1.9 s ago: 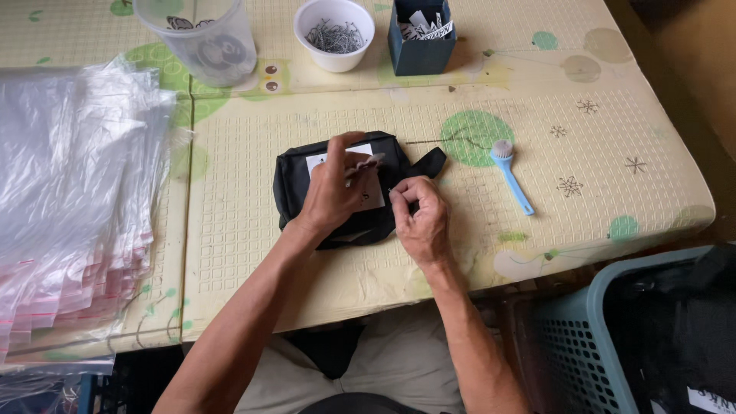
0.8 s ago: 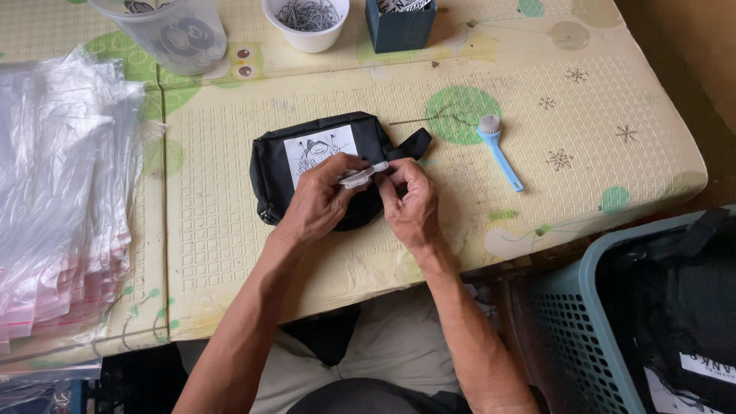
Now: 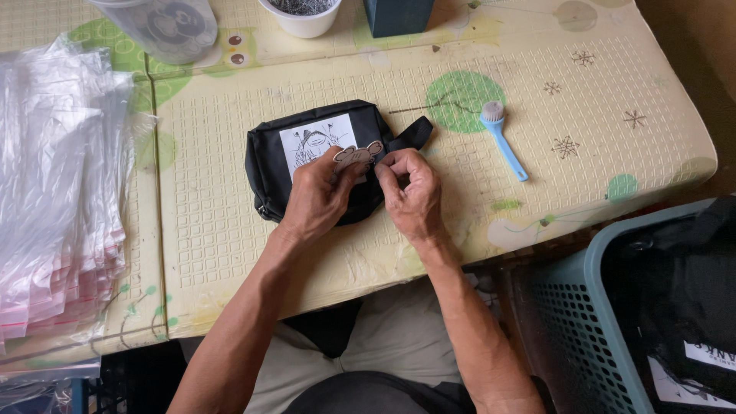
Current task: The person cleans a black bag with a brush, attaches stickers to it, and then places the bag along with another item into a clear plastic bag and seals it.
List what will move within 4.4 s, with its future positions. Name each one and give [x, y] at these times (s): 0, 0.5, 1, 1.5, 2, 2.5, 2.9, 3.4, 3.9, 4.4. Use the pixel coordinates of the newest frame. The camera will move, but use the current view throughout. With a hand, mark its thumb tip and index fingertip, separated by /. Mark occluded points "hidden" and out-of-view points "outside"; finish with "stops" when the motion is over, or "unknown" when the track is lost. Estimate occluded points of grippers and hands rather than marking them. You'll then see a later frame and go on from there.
brown skull-and-crossbones tag: [358, 158] [362, 159] [364, 173] [369, 188] [366, 187] [378, 195] [382, 199] [379, 196] [376, 193] [364, 178]
left hand: [358, 166]/[356, 171] [361, 168]/[360, 173] [369, 175]/[370, 170] [356, 163]/[371, 180] [366, 171]/[359, 147] [371, 174]/[374, 171] [390, 170]/[390, 167] [389, 176]/[390, 172] [367, 178]/[376, 178] [376, 204]/[374, 164]
right hand: [380, 163]/[386, 174] [379, 163]/[386, 173] [381, 163]/[385, 173] [385, 169]/[387, 180] [381, 168]/[384, 176] [409, 174]/[408, 182] [395, 169]/[401, 172] [394, 172]/[406, 174] [384, 177]/[388, 182] [385, 182]/[387, 194]

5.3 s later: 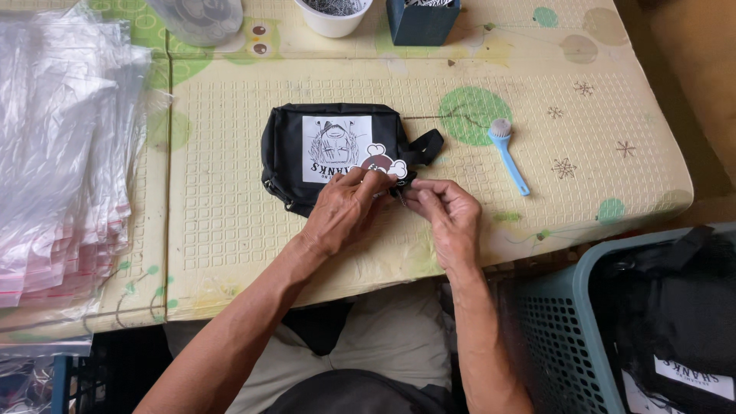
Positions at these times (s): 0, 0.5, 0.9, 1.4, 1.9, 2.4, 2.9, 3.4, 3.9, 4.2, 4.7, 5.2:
left hand: [384, 196]/[384, 186] [382, 196]/[381, 183] [385, 194]/[384, 182] [384, 194]/[385, 184] [385, 196]/[384, 183] [385, 194]/[389, 185] [383, 197]/[399, 186] [383, 200]/[399, 186] [385, 197]/[398, 187] [384, 199]/[396, 189] [382, 199]/[408, 189] [384, 195]/[403, 182]
right hand: [420, 188]/[416, 183] [394, 174]/[402, 165] [412, 177]/[410, 173] [401, 190]/[391, 191] [405, 187]/[406, 183] [403, 188]/[403, 181] [404, 185]/[400, 179] [402, 182]/[395, 174] [411, 181]/[407, 181] [411, 184]/[408, 181] [409, 175]/[409, 173] [402, 201]/[406, 197]

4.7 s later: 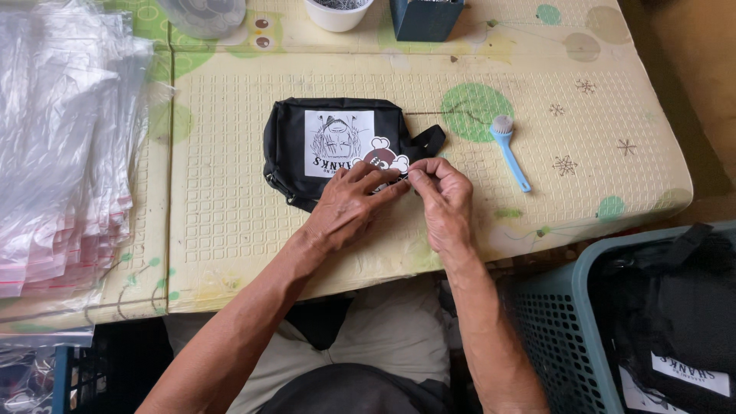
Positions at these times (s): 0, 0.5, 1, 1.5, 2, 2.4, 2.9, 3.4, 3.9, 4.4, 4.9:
left hand: [384, 193]/[410, 184] [385, 190]/[405, 177] [388, 190]/[402, 177] [387, 191]/[400, 183] [386, 193]/[401, 186] [389, 192]/[403, 184] [383, 188]/[394, 186] [400, 176]/[395, 147] [400, 173]/[403, 171] [398, 182]/[390, 160] [401, 186]/[399, 165]
right hand: [411, 171]/[411, 168] [404, 196]/[407, 193] [409, 209]/[413, 217] [410, 178]/[411, 180] [407, 163]/[402, 170] [415, 194]/[408, 189] [404, 209]/[402, 197] [406, 207]/[401, 204] [402, 205]/[398, 195] [402, 189]/[401, 185] [413, 184]/[418, 187]

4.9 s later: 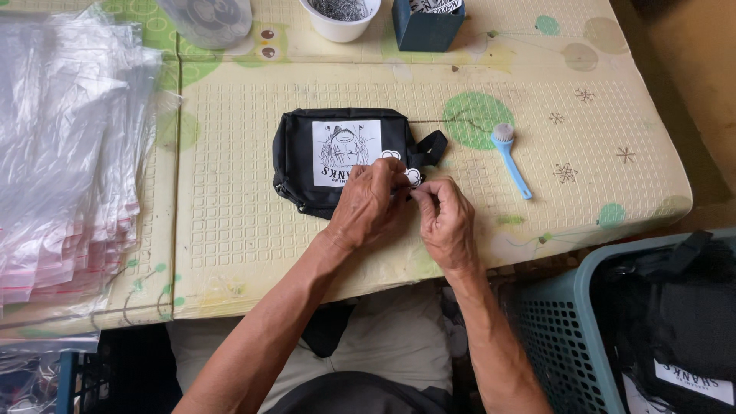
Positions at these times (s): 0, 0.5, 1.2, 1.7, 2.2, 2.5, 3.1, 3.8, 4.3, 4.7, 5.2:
small white NAWRI sticker: [451, 8] [451, 8] [451, 8] [451, 8] [451, 8] [451, 8] outside outside [334, 113] [343, 114] [345, 107]
left hand: [404, 192]/[402, 172] [402, 192]/[396, 168] [402, 189]/[400, 176] [401, 192]/[396, 175] [387, 184]/[386, 172] [382, 183]/[386, 173] [394, 172]/[390, 161] [382, 159]/[377, 152] [328, 98]/[325, 103] [332, 108]/[332, 109] [333, 111]/[335, 105]
right hand: [416, 191]/[420, 193] [414, 182]/[417, 185] [421, 187]/[414, 199] [417, 190]/[415, 187] [422, 207]/[415, 199] [421, 206]/[413, 204] [470, 2]/outside outside [342, 120]/[346, 112] [349, 117]/[347, 106] [354, 112]/[353, 102]

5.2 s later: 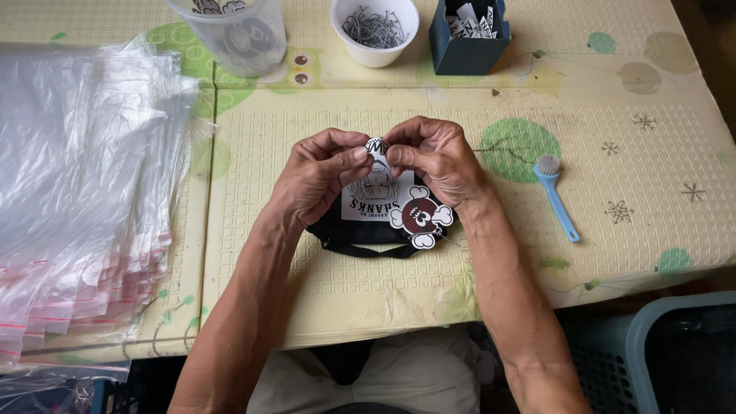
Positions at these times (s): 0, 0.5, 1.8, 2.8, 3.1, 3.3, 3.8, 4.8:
black pouch with white printed panel: [377, 200] [377, 200] [374, 193] [360, 193] stops
small white NAWRI sticker: [377, 147] [376, 149] [374, 172] [355, 192] [355, 200] [355, 206] [343, 220] [343, 220]
left hand: [364, 148]/[366, 140] [363, 151]/[361, 140] [323, 162]/[305, 142] [343, 188]/[344, 178] [346, 190]/[344, 178] [348, 192]/[343, 179] [320, 147]/[326, 135] [294, 136]/[310, 131]
right hand: [386, 151]/[386, 139] [390, 151]/[390, 140] [402, 153]/[409, 138] [403, 158]/[415, 136] [404, 156]/[413, 140] [406, 154]/[414, 141] [411, 153]/[415, 142] [414, 155]/[416, 144]

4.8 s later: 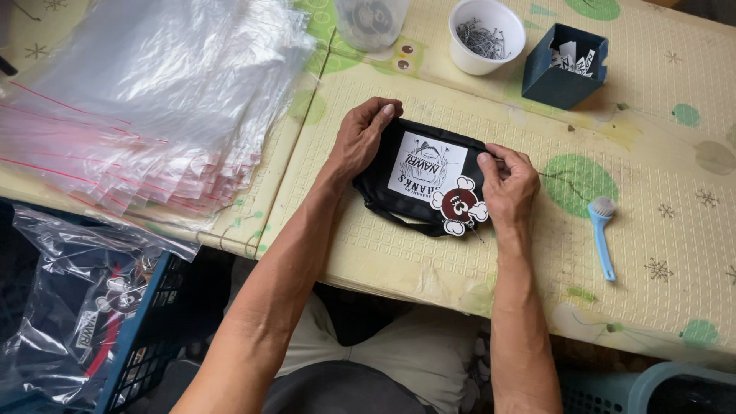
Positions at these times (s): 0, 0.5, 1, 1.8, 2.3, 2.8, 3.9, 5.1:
black pouch with white printed panel: [423, 175] [426, 175] [426, 175] [447, 193] [482, 211] [482, 208] [486, 208] [469, 204]
clear plastic zip bag: hidden hidden hidden [177, 100] [347, 165] [356, 149] [348, 165] [353, 158]
left hand: [393, 104]/[404, 106] [393, 105]/[402, 108] [315, 83]/[307, 73] [139, 78]/[154, 85] [371, 123]/[352, 142] [376, 185]/[385, 176] [383, 168]/[377, 153] [389, 173]/[386, 159]
right hand: [483, 156]/[488, 147] [484, 157]/[487, 149] [481, 160]/[487, 147] [497, 182]/[508, 164] [538, 203]/[546, 188] [537, 201]/[550, 187] [385, 157]/[408, 133] [540, 235]/[570, 223]

